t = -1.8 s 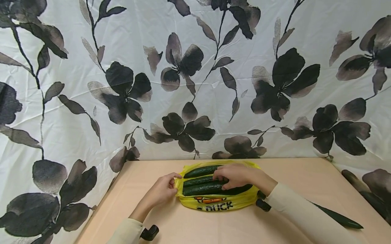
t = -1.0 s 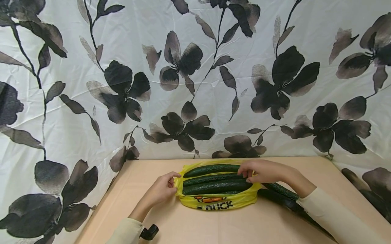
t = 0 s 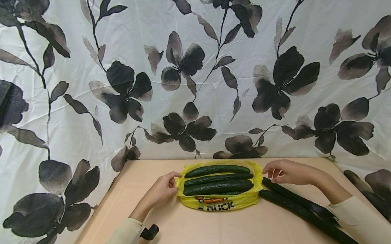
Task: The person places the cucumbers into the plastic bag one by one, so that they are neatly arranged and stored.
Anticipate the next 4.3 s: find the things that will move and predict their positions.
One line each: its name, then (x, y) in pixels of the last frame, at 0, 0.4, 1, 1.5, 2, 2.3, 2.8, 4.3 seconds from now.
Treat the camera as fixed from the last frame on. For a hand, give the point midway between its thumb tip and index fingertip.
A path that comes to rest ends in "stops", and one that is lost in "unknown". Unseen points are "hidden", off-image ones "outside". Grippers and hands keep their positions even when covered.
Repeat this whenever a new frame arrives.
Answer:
long dark green cucumber: (307, 203) (307, 203) (307, 203) (307, 203) (307, 203) (307, 203) (308, 204) (307, 195)
right hand: (266, 179) (273, 182) (284, 188) (288, 193) (288, 194) (288, 194) (290, 195) (293, 195)

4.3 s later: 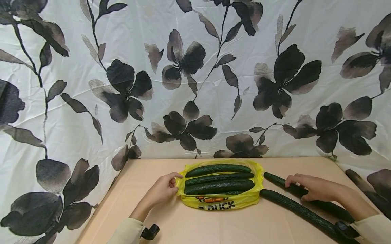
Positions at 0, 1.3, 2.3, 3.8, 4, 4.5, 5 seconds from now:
long dark green cucumber: (309, 197) (307, 184) (302, 172) (259, 159) (254, 159) (242, 160) (230, 164)
right hand: (294, 196) (291, 179) (286, 168) (252, 159) (247, 159) (235, 161) (223, 164)

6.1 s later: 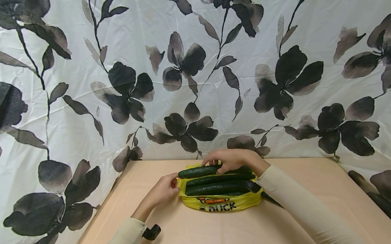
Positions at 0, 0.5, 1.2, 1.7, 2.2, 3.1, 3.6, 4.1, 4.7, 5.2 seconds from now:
long dark green cucumber: (215, 169) (218, 177) stops
right hand: (208, 171) (211, 178) (209, 181) (210, 180) (215, 179) (219, 178) (219, 179) (221, 179) (236, 175) (249, 178)

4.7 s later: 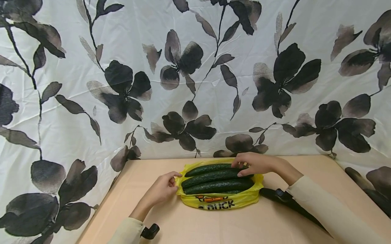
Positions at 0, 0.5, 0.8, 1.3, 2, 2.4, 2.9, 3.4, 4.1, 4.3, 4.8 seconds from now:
right hand: (234, 173) (247, 175) (254, 179) (266, 188) (279, 194) (284, 198) (288, 202) (289, 204) (287, 205) (289, 206) (293, 208)

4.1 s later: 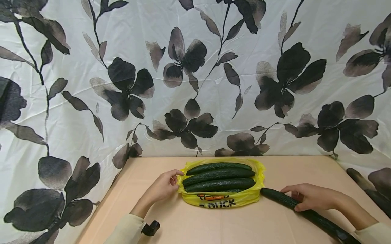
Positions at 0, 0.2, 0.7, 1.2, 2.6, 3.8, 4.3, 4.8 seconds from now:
long dark green cucumber: (310, 214) (310, 214) (310, 214) (313, 202) (287, 171) (248, 160) (236, 159) (223, 157)
right hand: (288, 203) (290, 204) (294, 205) (296, 196) (271, 169) (238, 160) (227, 158) (216, 156)

